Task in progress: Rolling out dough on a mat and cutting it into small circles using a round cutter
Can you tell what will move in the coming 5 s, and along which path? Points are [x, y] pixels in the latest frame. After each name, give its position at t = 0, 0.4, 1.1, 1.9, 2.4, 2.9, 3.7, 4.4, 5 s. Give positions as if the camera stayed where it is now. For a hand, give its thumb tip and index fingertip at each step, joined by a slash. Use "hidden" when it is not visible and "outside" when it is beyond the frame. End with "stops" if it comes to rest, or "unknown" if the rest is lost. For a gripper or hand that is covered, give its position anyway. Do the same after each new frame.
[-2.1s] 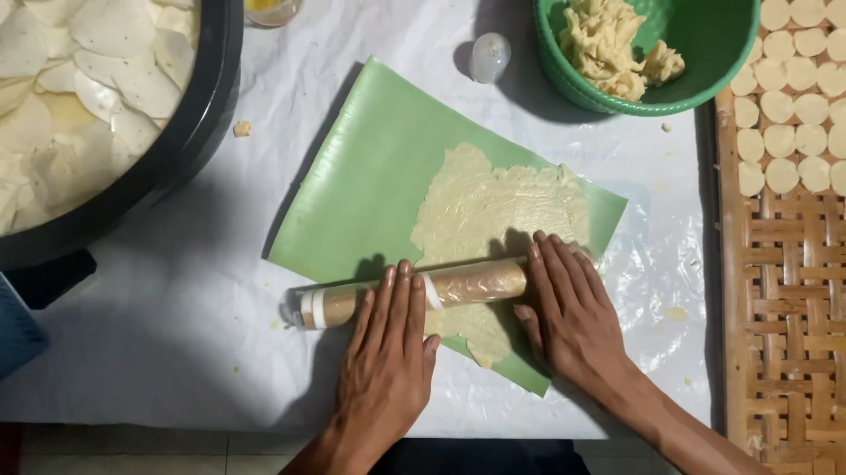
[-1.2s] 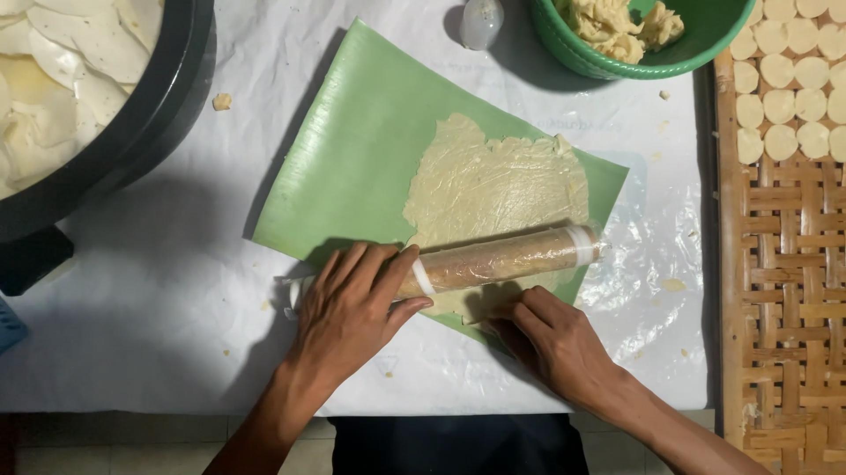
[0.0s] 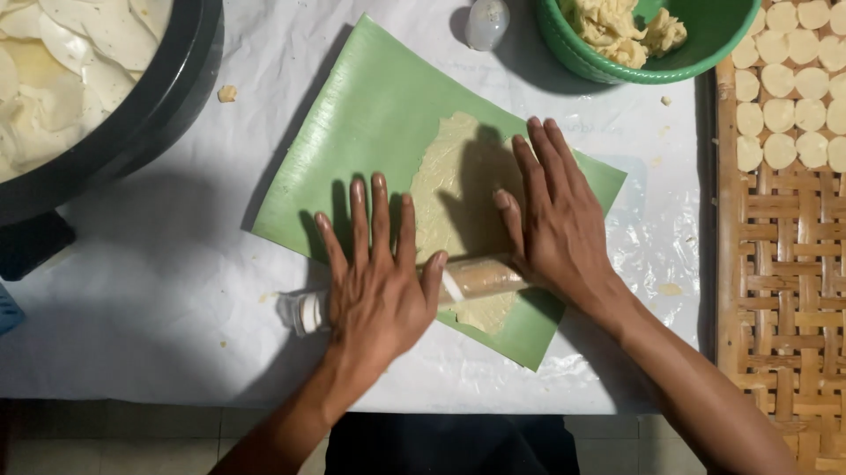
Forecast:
plastic-wrapped rolling pin: [447, 284] [450, 306] [454, 226] [490, 289] [496, 308] [445, 279] [439, 230] [467, 290] [418, 213]
green mat: [430, 191] [430, 191] [430, 191] [430, 191] [430, 191] [429, 202] [432, 169] [432, 169] [441, 182]
flattened dough sheet: [482, 218] [482, 218] [482, 218] [482, 218] [482, 218] [488, 221] [453, 216] [453, 216] [464, 231]
left hand: [443, 253]/[405, 191] [454, 301]/[419, 237] [448, 258]/[444, 214] [477, 327]/[453, 260] [471, 328]/[441, 267] [393, 330]/[382, 275] [397, 268]/[395, 235] [431, 312]/[390, 256] [361, 328]/[325, 275]
right hand: [501, 192]/[515, 137] [488, 268]/[508, 187] [503, 166]/[514, 118] [559, 304]/[565, 241] [537, 316]/[565, 251] [615, 174]/[609, 168] [585, 201]/[633, 158] [481, 288]/[494, 211] [601, 260]/[591, 243]

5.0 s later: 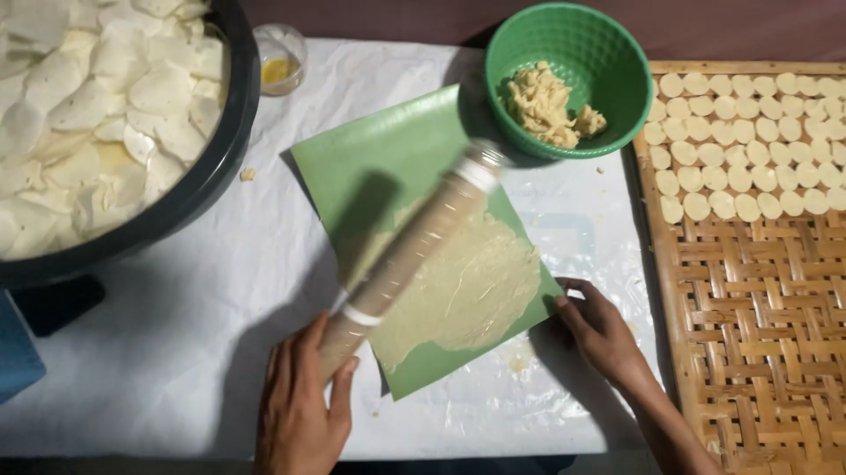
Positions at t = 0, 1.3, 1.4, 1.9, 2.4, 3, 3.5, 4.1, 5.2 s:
plastic-wrapped rolling pin: [400, 261] [373, 199] stops
green mat: [420, 237] [505, 239] [513, 233] [524, 235] stops
flattened dough sheet: [443, 280] [549, 256] [553, 253] [568, 248] stops
small translucent round cutter: hidden [483, 164] [526, 199] [505, 293] [498, 290] [543, 310] [531, 303] [587, 320] [565, 297]
left hand: [352, 360]/[322, 314] [398, 302]/[387, 289] [399, 288]/[390, 288] [421, 263]/[394, 257] stops
right hand: [559, 298]/[552, 285] [469, 187]/[500, 170] [513, 221]/[529, 194] [529, 306]/[518, 293] [488, 302]/[514, 279] [547, 324]/[558, 310] [519, 316]/[550, 301] [614, 336]/[599, 318] [552, 312]/[575, 285]

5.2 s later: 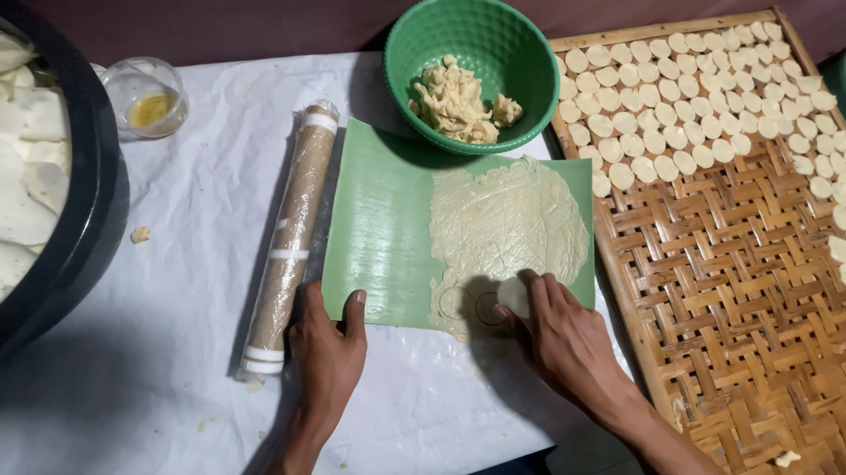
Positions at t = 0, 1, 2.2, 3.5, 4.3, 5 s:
green mat: [461, 235] [462, 234] [464, 238] [451, 272] stops
flattened dough sheet: [506, 243] [505, 242] [506, 248] [497, 269] stops
small translucent round cutter: [513, 296] [461, 267] [448, 233] [425, 228] [469, 242] [462, 243]
left hand: [360, 294]/[334, 292] [361, 294]/[334, 293] [362, 296]/[337, 291] [358, 336]/[336, 350] stops
right hand: [504, 311]/[522, 278] [453, 279]/[471, 258] [440, 244]/[459, 227] [442, 236]/[435, 214] [492, 249]/[475, 222] [460, 252]/[471, 226]

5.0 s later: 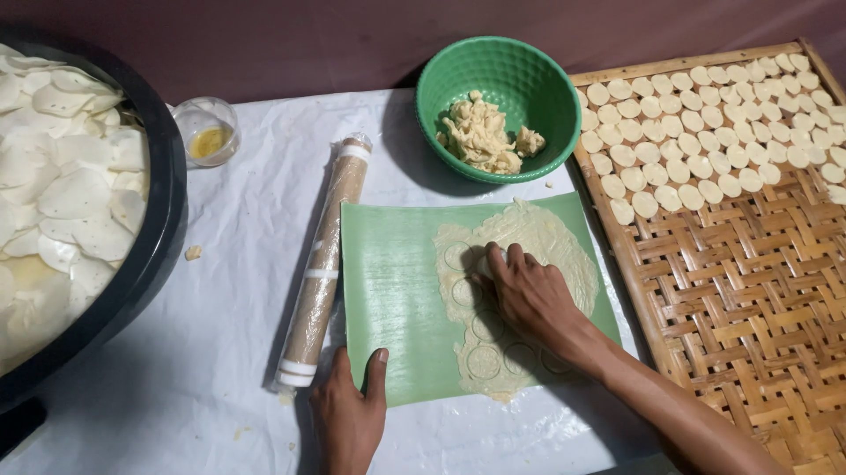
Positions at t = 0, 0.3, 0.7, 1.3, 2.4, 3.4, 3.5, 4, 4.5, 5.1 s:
green mat: [476, 296] [475, 294] [473, 293] [470, 294] [457, 296] [445, 301] stops
flattened dough sheet: [517, 297] [516, 296] [515, 296] [513, 296] [504, 299] [491, 301] stops
small translucent round cutter: [486, 267] [512, 284] [508, 296] [537, 295] [596, 302] [539, 325] [540, 319] [518, 293] [519, 294] [500, 270]
left hand: [383, 354]/[362, 362] [384, 352]/[361, 364] [384, 352]/[361, 369] [382, 353]/[361, 368] [353, 357]/[348, 357] [341, 357]/[331, 366] [342, 357]/[330, 367] [343, 355]/[331, 367] [346, 359]/[333, 368] [347, 355]/[332, 379]
right hand: [484, 276]/[495, 251] [505, 295]/[523, 282] [500, 305]/[520, 293] [533, 304]/[541, 288] [593, 310]/[606, 286] [529, 340]/[547, 317] [532, 332]/[549, 314] [508, 307]/[527, 288] [512, 304]/[527, 281] [491, 280]/[512, 266]

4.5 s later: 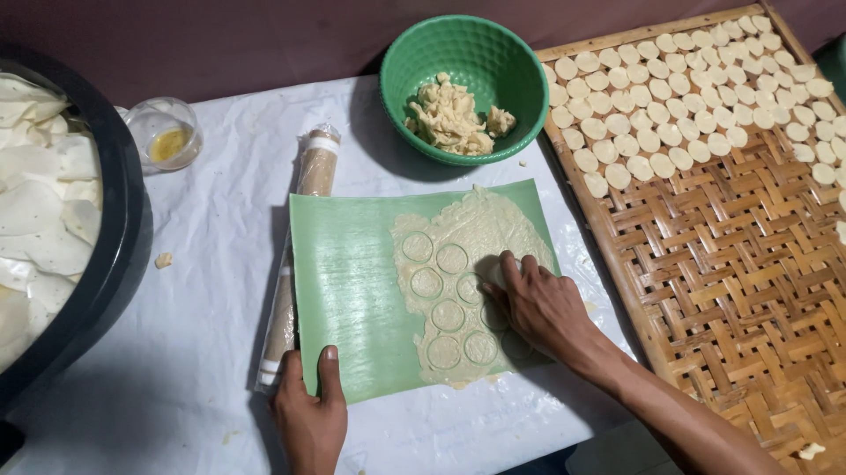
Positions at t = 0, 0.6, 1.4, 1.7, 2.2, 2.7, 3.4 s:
small translucent round cutter: [500, 274] [479, 252] [469, 226] [453, 225] [456, 231] [503, 207] [482, 217]
right hand: [493, 285]/[507, 261] [471, 263]/[491, 247] [462, 239]/[474, 216] [447, 235]/[457, 215] [446, 243]/[464, 222] [516, 218]/[510, 193] [478, 225]/[493, 211]

